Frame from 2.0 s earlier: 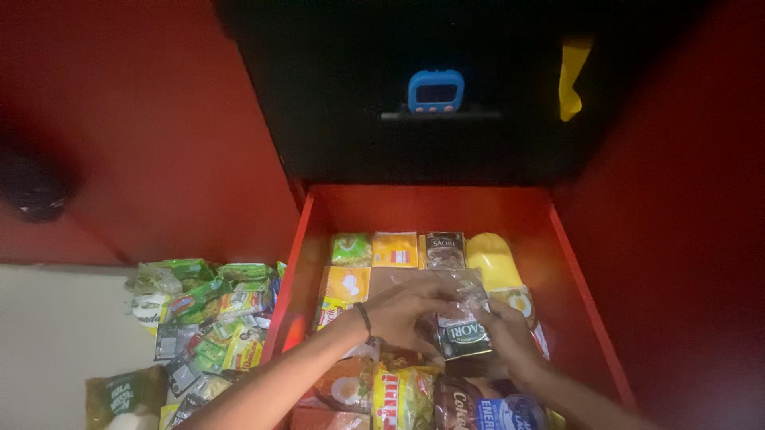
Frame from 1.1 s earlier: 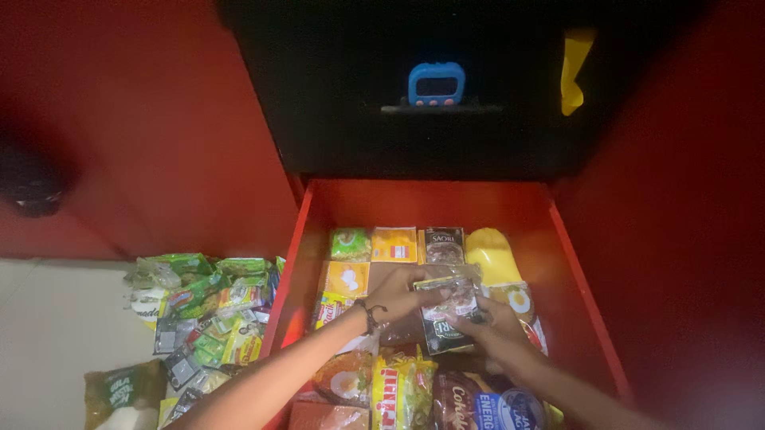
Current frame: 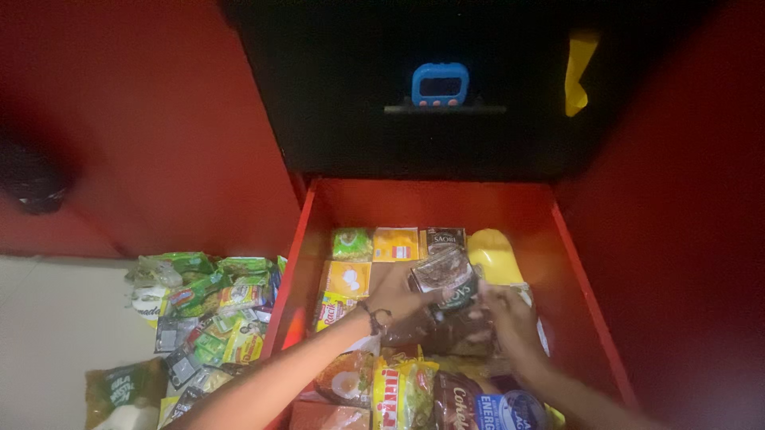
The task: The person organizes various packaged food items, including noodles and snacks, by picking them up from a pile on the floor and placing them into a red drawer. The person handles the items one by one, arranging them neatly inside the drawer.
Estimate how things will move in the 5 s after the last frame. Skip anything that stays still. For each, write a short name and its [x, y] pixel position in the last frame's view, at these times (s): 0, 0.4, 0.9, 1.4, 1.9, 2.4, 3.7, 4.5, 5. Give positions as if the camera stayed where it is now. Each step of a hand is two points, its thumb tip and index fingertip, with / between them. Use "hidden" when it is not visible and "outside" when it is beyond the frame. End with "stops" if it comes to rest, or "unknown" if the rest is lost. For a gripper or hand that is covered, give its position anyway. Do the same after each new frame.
black Saori sauce sachet: [446, 284] [464, 320] [455, 317] [448, 311] [447, 299] [460, 315] [466, 250] [347, 237] [341, 277]
left hand: [451, 297]/[444, 268] [448, 325]/[466, 307] [453, 311]/[459, 291] [450, 299]/[457, 280] [447, 304]/[450, 284] [433, 313]/[456, 306] [386, 322]/[377, 315] [394, 363]/[381, 337] [422, 344]/[392, 331]
right hand: [487, 287]/[477, 298] [475, 299]/[463, 304] [483, 290]/[462, 299] [454, 308]/[450, 304] [460, 312]/[460, 299] [475, 299]/[470, 305] [463, 241]/[470, 223] [348, 230]/[347, 221] [345, 266]/[342, 253]

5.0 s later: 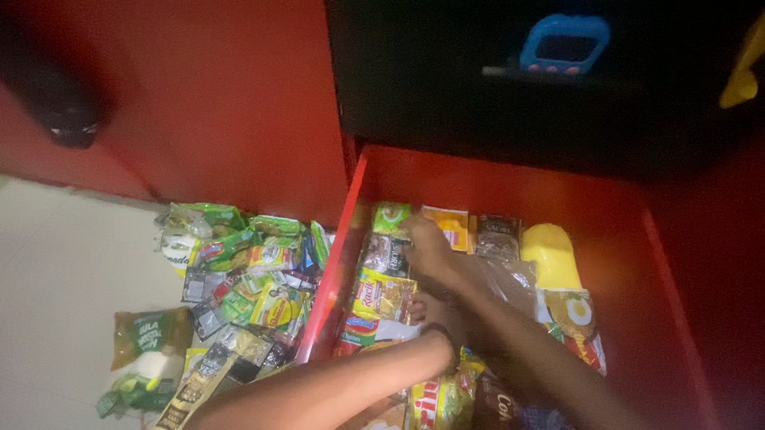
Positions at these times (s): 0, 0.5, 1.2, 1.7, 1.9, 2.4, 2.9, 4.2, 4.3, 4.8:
left hand: [471, 339]/[437, 319] [472, 372]/[457, 333] [444, 287]/[412, 258] [450, 296]/[418, 277] [454, 296]/[432, 267] [483, 324]/[469, 275] [481, 322]/[464, 279] [170, 393]/[172, 369] [164, 377]/[160, 363] [239, 319]/[240, 308]
right hand: [398, 246]/[396, 231] [369, 280]/[369, 254] [536, 263]/[534, 256] [540, 264]/[544, 232] [536, 262]/[542, 228] [526, 267]/[544, 231] [527, 289]/[546, 234] [251, 306]/[246, 294] [254, 314]/[252, 296] [233, 313]/[240, 301]

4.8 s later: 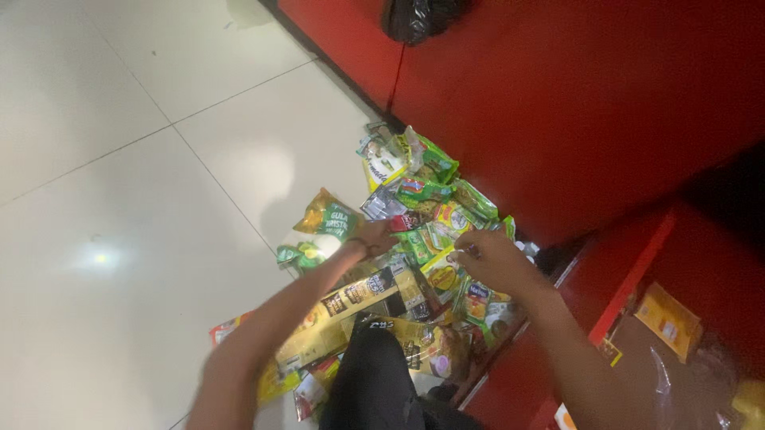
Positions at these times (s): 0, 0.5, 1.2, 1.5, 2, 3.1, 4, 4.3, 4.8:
green and orange Marimas sachet: hidden [412, 233] [388, 225] [525, 295] outside outside outside outside outside
left hand: [400, 242]/[401, 232] [392, 236]/[381, 227] [388, 223]/[388, 212] [523, 256]/[516, 200] outside outside/[725, 426] outside outside outside
right hand: [455, 256]/[458, 248] [464, 253]/[463, 246] [476, 265]/[477, 257] [563, 351]/[535, 323] outside outside outside outside outside

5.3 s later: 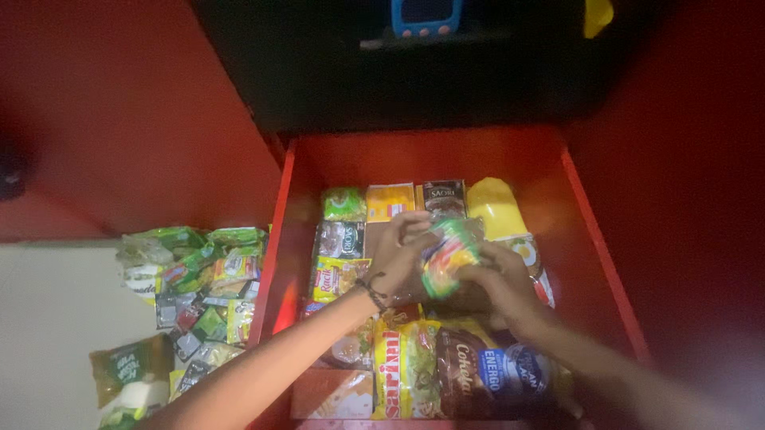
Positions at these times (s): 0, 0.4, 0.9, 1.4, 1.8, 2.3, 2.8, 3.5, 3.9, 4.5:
green and orange Marimas sachet: [448, 257] [439, 257] [440, 264] [439, 268] [455, 241] [477, 255] [389, 227] [370, 240] [336, 236] [336, 236]
bright green drink sachet: hidden hidden hidden hidden [421, 253] [338, 186] [328, 180] [344, 192] [410, 237] [448, 216]
left hand: [440, 232]/[430, 212] [435, 228]/[445, 231] [443, 243]/[438, 238] [442, 243]/[449, 247] [436, 242]/[431, 238] [335, 163]/[337, 168] [318, 158]/[324, 169] [333, 174]/[339, 177] [404, 224]/[405, 224] [401, 224]/[404, 223]
right hand: [459, 271]/[453, 254] [458, 252]/[451, 240] [457, 256]/[451, 239] [450, 259]/[447, 245] [465, 247]/[467, 225] [488, 254]/[482, 236] [387, 229]/[388, 213] [354, 240]/[347, 237] [426, 229]/[422, 223] [455, 217]/[456, 208]

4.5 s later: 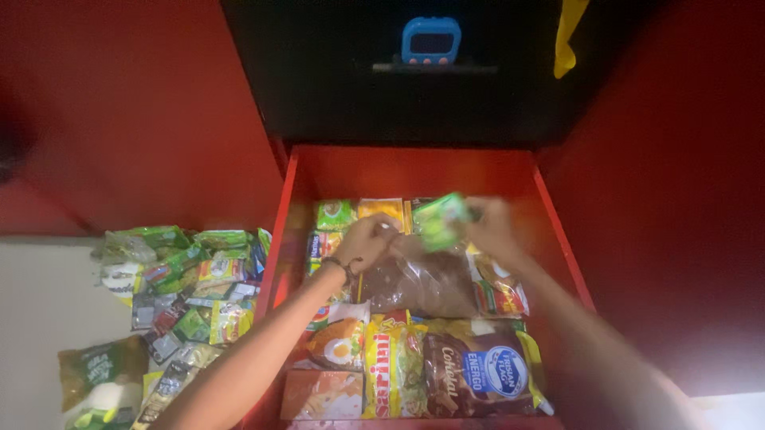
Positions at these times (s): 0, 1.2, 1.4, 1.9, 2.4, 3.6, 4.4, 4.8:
bright green drink sachet: [441, 221] hidden hidden hidden hidden hidden [502, 208] [502, 208]
left hand: [398, 227]/[400, 226] [382, 260]/[379, 256] [381, 264]/[377, 260] [375, 274]/[368, 267] [372, 276]/[367, 278] [371, 277]/[355, 288] [405, 227]/[393, 199] [409, 228]/[400, 196]
right hand: [448, 221]/[448, 214] [490, 221]/[495, 219] [495, 237]/[500, 224] [493, 230]/[500, 222] [495, 230]/[498, 220] [487, 227]/[493, 222] [458, 219]/[472, 203] [451, 221]/[467, 195]

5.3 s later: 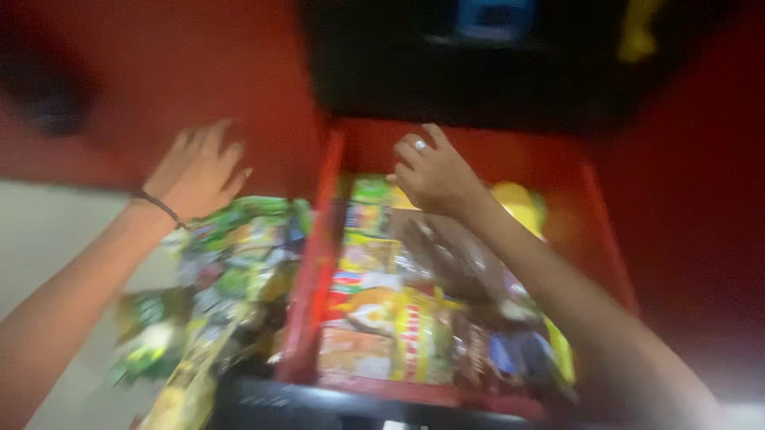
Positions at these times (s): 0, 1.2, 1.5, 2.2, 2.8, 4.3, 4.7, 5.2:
black Saori sauce sachet: hidden [215, 264] [223, 263] [167, 240] [509, 268] [499, 281] [496, 283] [502, 245]
left hand: [241, 175]/[235, 149] [215, 274]/[200, 273] [221, 270]/[211, 274] [168, 257]/[145, 257] [494, 282]/[492, 249] [497, 280]/[488, 270] [496, 287]/[489, 278] [508, 244]/[489, 244]
right hand: [394, 184]/[408, 177] [231, 251]/[233, 237] [221, 252]/[220, 242] [231, 246]/[242, 259] [515, 245]/[507, 246] [510, 279]/[498, 274] [497, 293]/[496, 287] [520, 261]/[521, 254]

